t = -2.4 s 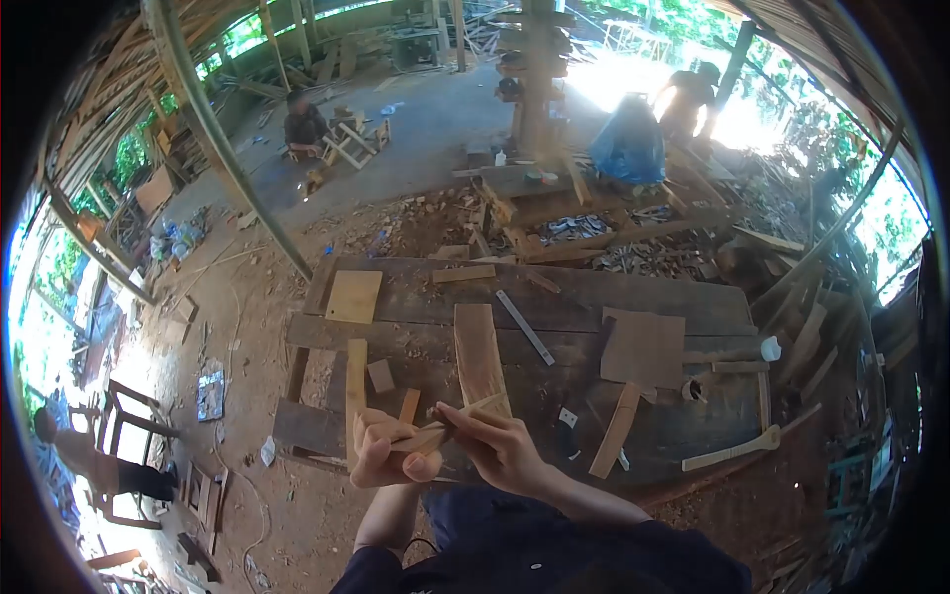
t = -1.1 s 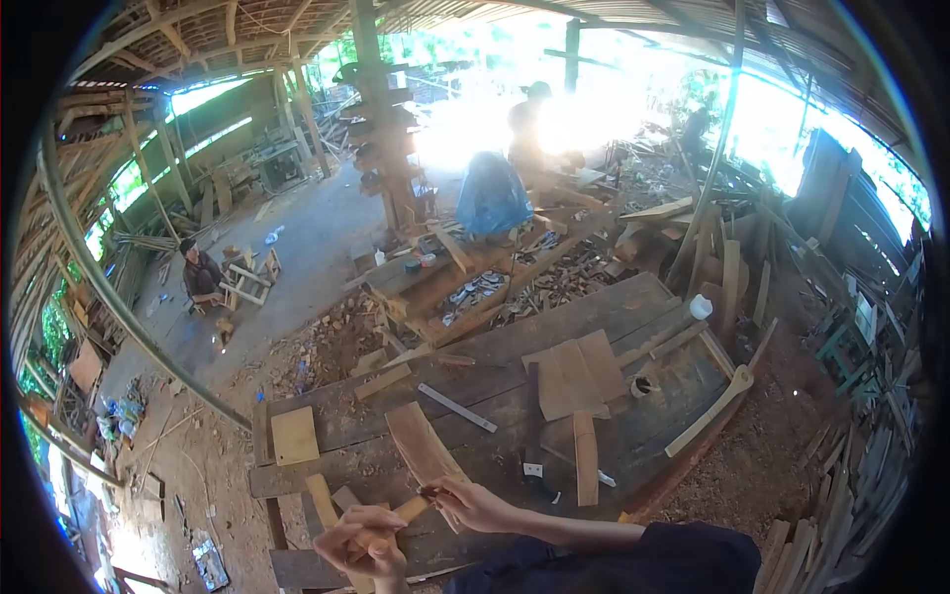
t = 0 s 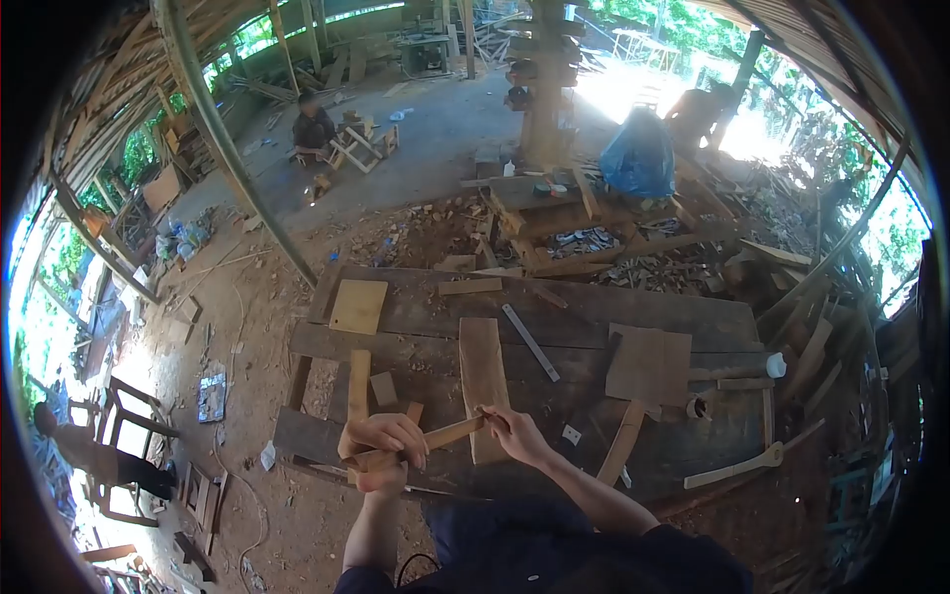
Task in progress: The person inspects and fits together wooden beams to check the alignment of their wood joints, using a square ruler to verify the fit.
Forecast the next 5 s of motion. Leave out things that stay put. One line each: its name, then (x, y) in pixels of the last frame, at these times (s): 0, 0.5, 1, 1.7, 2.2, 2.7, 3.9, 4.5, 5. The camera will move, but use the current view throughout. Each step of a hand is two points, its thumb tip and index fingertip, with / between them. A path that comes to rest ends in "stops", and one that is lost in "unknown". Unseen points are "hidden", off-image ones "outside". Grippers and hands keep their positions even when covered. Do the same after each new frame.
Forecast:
long narrow wooden slat: (438, 438) (446, 440) (433, 433) (416, 439) (417, 438) (419, 434) (425, 435) (444, 441) (453, 446)
small dark scraper tool: (482, 419) (493, 416) (494, 413) (483, 414) (485, 418) (491, 416) (506, 412) stops
left hand: (359, 495)/(389, 442) (341, 500)/(380, 447) (300, 468)/(337, 431) (300, 469)/(336, 437) (287, 468)/(331, 438) (288, 464)/(334, 436) (284, 458)/(335, 434) (294, 473)/(341, 444) (306, 472)/(350, 453)
right hand: (492, 419)/(485, 412) (503, 413)/(500, 408) (506, 407)/(502, 403) (498, 416)/(493, 410) (495, 416)/(491, 409) (500, 413)/(497, 408) (511, 408)/(509, 406) (511, 415)/(505, 407) (508, 417)/(505, 410)

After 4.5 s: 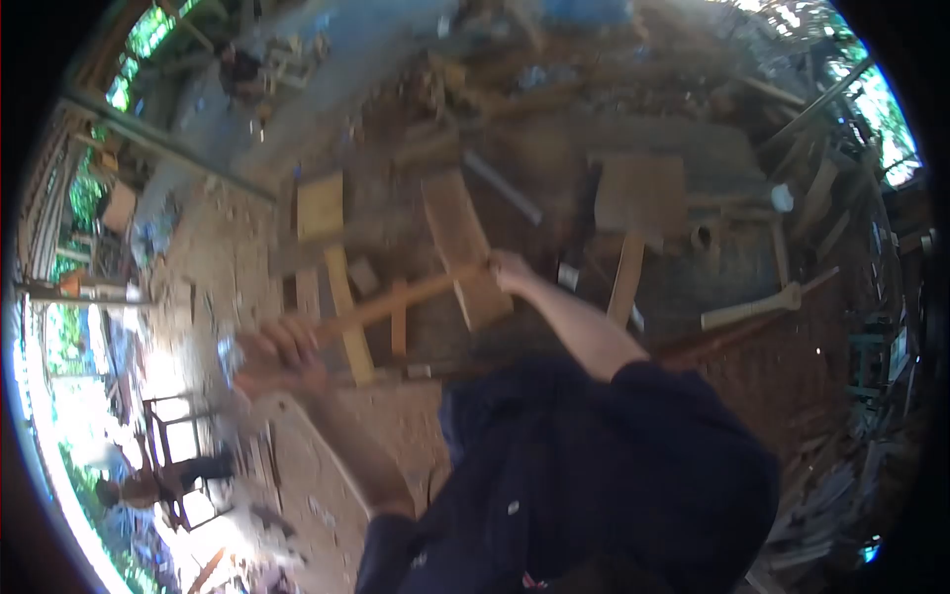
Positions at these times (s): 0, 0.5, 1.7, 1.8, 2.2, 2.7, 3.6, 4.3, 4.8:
long narrow wooden slat: (378, 307) (378, 310) (377, 303) (374, 301) (365, 291) (356, 287) (373, 295) (338, 323) (313, 299)
left hand: (231, 393)/(270, 345) (231, 387)/(275, 351) (224, 374)/(268, 338) (223, 374)/(266, 338) (211, 353)/(253, 326) (207, 347)/(246, 323) (246, 328)/(284, 295) (228, 369)/(275, 344) (199, 323)/(250, 307)
right hand: (493, 266)/(485, 258) (490, 268)/(487, 262) (490, 265)/(477, 254) (491, 265)/(477, 256) (487, 262)/(474, 256) (484, 263)/(470, 256) (679, 21)/(680, 11) (482, 259)/(479, 254) (486, 262)/(484, 258)

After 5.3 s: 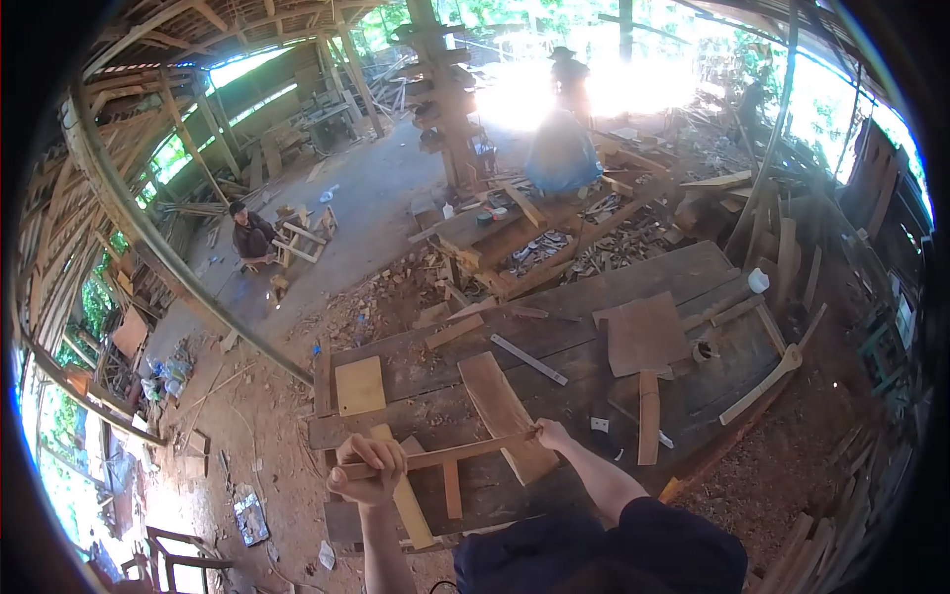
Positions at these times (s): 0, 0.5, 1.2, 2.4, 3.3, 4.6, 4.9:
long narrow wooden slat: (435, 457) (416, 456) (430, 455) (440, 449) (434, 453) (487, 459) (489, 460)
left hand: (328, 471)/(373, 466) (322, 465)/(367, 460) (328, 471)/(375, 463) (342, 474)/(389, 464) (333, 481)/(383, 466) (417, 549)/(455, 510) (422, 526)/(458, 490)
right hand: (536, 429)/(534, 427) (528, 428)/(526, 429) (529, 427)/(526, 425) (533, 428)/(526, 424) (533, 435)/(528, 432) (543, 442)/(536, 442) (552, 444)/(548, 442)

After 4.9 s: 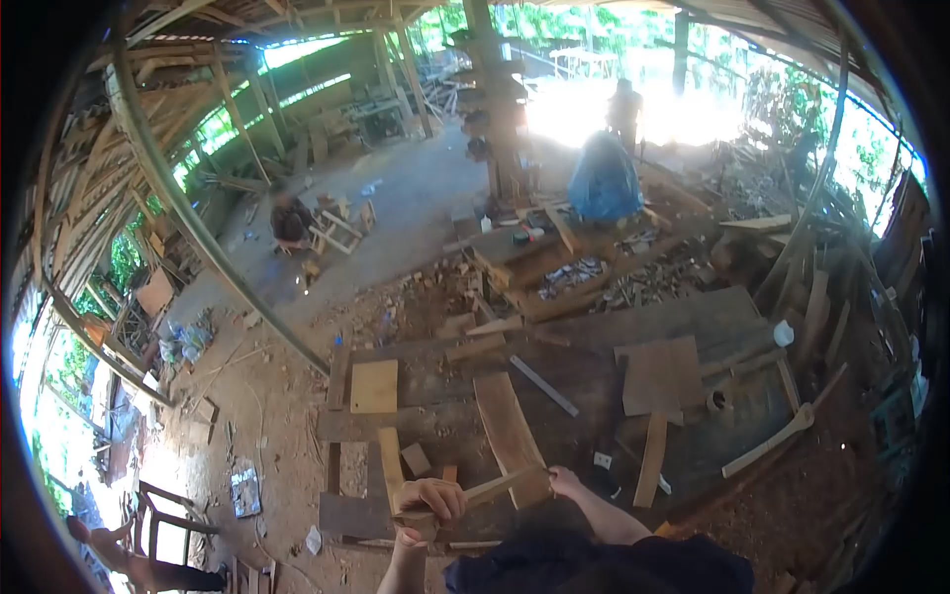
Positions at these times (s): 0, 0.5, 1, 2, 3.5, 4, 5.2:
long narrow wooden slat: (478, 495) (493, 471) (544, 457) (523, 470) (465, 475) (451, 468) (450, 475)
small dark scraper tool: (546, 472) (562, 437) (580, 388) (533, 448) (507, 448) (509, 447) (479, 457)
left hand: (403, 545)/(444, 516) (399, 498)/(443, 476) (476, 500)/(502, 470) (437, 520)/(475, 492) (390, 514)/(439, 494) (370, 526)/(434, 499) (411, 484)/(429, 472)
right hand: (551, 474)/(548, 471) (568, 441)/(564, 432) (586, 395)/(584, 389) (540, 448)/(534, 446) (513, 455)/(507, 445) (515, 455)/(509, 444) (492, 476)/(482, 455)

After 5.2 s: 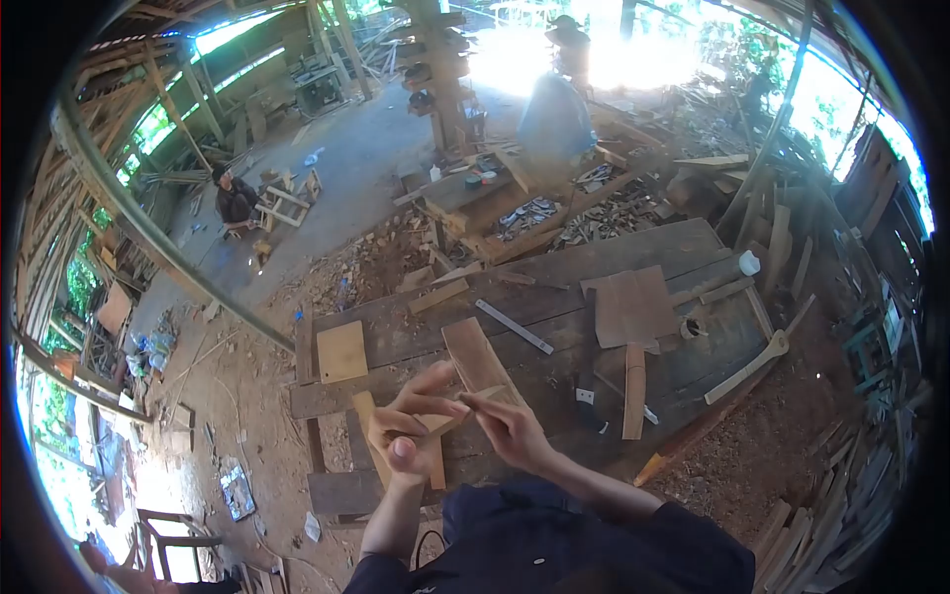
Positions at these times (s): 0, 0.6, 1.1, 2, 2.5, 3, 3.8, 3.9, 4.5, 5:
long narrow wooden slat: (442, 422) (465, 420) (468, 433) (463, 441) (470, 428) (445, 423) (462, 428) (469, 428) (452, 446) (450, 438)
small dark scraper tool: (466, 401) (466, 417) (465, 403) (450, 435) (455, 429) (428, 418) (435, 420) (442, 422) (463, 413) (432, 428)
left hand: (401, 439)/(418, 423) (439, 438)/(454, 412) (454, 439)/(468, 382) (446, 461)/(461, 416) (431, 449)/(448, 420) (408, 423)/(426, 398) (411, 433)/(427, 418) (419, 437)/(435, 421) (408, 440)/(423, 426) (411, 429)/(428, 409)
right hand: (483, 420)/(469, 399) (489, 440)/(476, 407) (486, 438)/(476, 398) (472, 457)/(453, 420) (461, 461)/(448, 420) (446, 452)/(432, 407) (455, 452)/(439, 408) (459, 456)/(443, 413) (470, 439)/(463, 401) (451, 459)/(438, 415)

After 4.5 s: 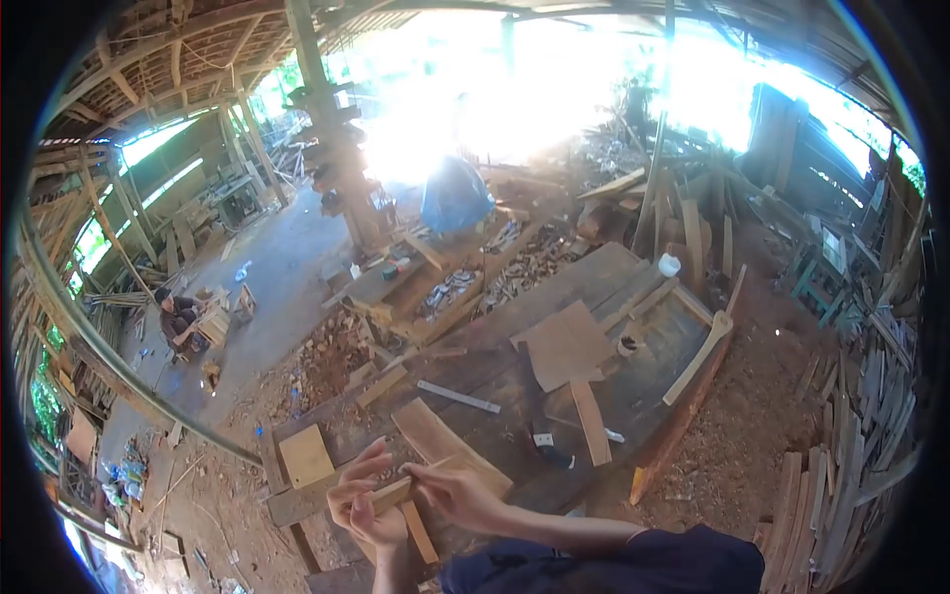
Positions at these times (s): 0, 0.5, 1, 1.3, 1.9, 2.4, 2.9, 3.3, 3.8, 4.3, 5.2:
long narrow wooden slat: (395, 493) (390, 486) (369, 476) (372, 472) (361, 473) (384, 459) (379, 474) (385, 494) (406, 490) (388, 494) (384, 482)
small dark scraper tool: (408, 472) (377, 483) (376, 457) (365, 456) (360, 459) (380, 445) (400, 459) (394, 471) (393, 499) (393, 480) (439, 461)
left hand: (358, 495)/(368, 482) (356, 484)/(365, 466) (342, 466)/(354, 448) (345, 462)/(353, 443) (333, 462)/(343, 446) (358, 446)/(368, 430) (344, 461)/(359, 446) (353, 484)/(366, 468) (358, 497)/(373, 485) (334, 503)/(352, 501) (288, 507)/(312, 507)
right hand: (422, 493)/(405, 461) (400, 507)/(379, 471) (398, 485)/(379, 450) (387, 483)/(367, 450) (393, 480)/(370, 449) (404, 467)/(384, 435) (412, 471)/(395, 448) (416, 487)/(400, 465) (408, 506)/(390, 485) (411, 487)/(399, 474) (443, 459)/(434, 456)

